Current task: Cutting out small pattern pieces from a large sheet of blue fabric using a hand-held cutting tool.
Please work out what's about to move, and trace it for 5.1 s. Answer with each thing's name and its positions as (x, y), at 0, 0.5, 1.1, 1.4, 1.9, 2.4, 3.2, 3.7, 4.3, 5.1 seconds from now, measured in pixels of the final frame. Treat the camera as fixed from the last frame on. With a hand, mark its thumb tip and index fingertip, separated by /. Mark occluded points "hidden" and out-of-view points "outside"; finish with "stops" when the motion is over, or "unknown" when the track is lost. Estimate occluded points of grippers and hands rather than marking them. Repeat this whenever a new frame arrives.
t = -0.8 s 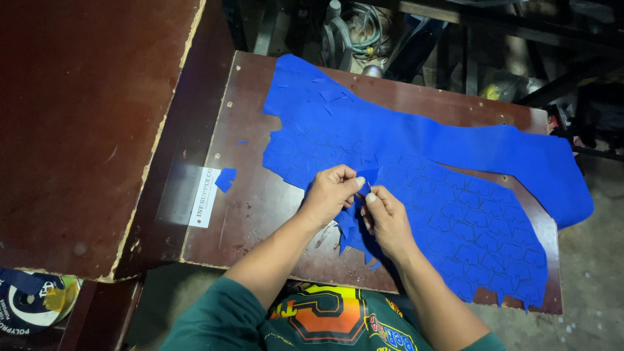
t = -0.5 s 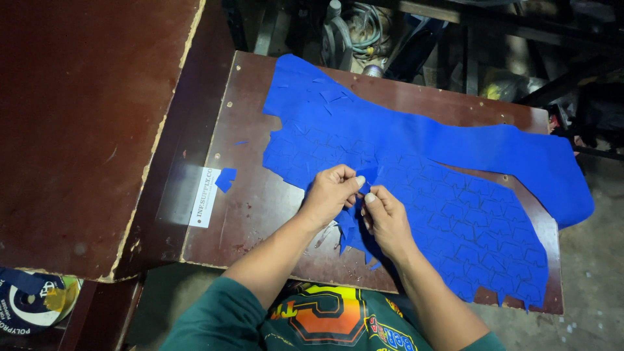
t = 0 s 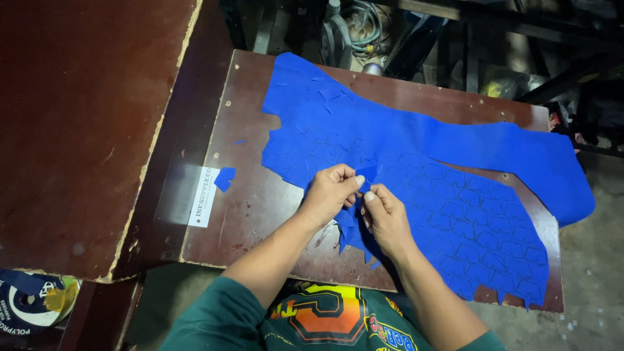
red-handled thread snips: (368, 204) (384, 193) (382, 208) (371, 206) (370, 206) (369, 205) (368, 205) (368, 204) (368, 203) (388, 190)
left hand: (361, 178)/(358, 183) (363, 185)/(361, 184) (357, 176)/(356, 172) (359, 178)/(359, 174) (361, 178)/(359, 176) (359, 178)/(359, 177) (358, 179)/(359, 176) (359, 182)/(359, 177) (360, 184)/(361, 180) (360, 187)/(367, 172)
right hand: (369, 195)/(360, 199) (367, 197)/(369, 197) (387, 191)/(376, 181) (374, 196)/(361, 190) (372, 191)/(359, 193) (371, 192)/(359, 195) (371, 192)/(358, 196) (371, 194)/(359, 198) (372, 193)/(360, 197) (368, 195)/(374, 183)

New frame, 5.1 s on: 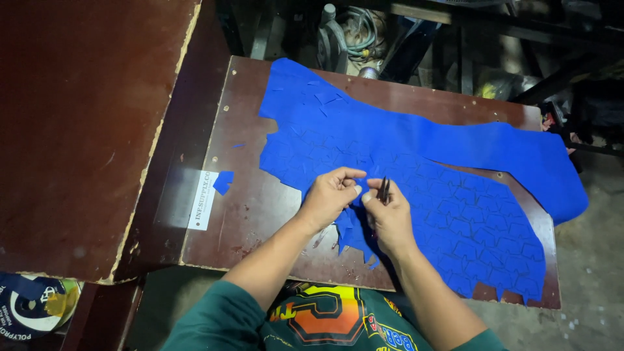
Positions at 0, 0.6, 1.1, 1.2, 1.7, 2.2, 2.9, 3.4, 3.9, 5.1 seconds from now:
red-handled thread snips: (384, 191) (368, 205) (366, 203) (366, 202) (366, 202) (365, 201) (366, 199) (366, 199) (379, 191) (383, 206)
right hand: (364, 196)/(370, 184) (371, 193)/(357, 189) (365, 192)/(353, 201) (365, 191)/(352, 198) (367, 193)/(355, 200) (367, 193)/(355, 201) (368, 194)/(360, 203) (368, 194)/(360, 203) (364, 196)/(364, 195) (389, 189)/(376, 178)

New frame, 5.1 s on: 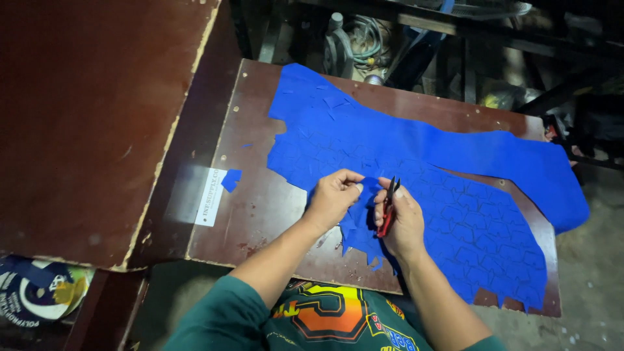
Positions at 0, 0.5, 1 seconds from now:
small blue fabric pattern piece: (362, 185) (238, 169) (231, 166)
left hand: (358, 188)/(363, 178) (233, 174)/(234, 167) (224, 169)/(223, 160)

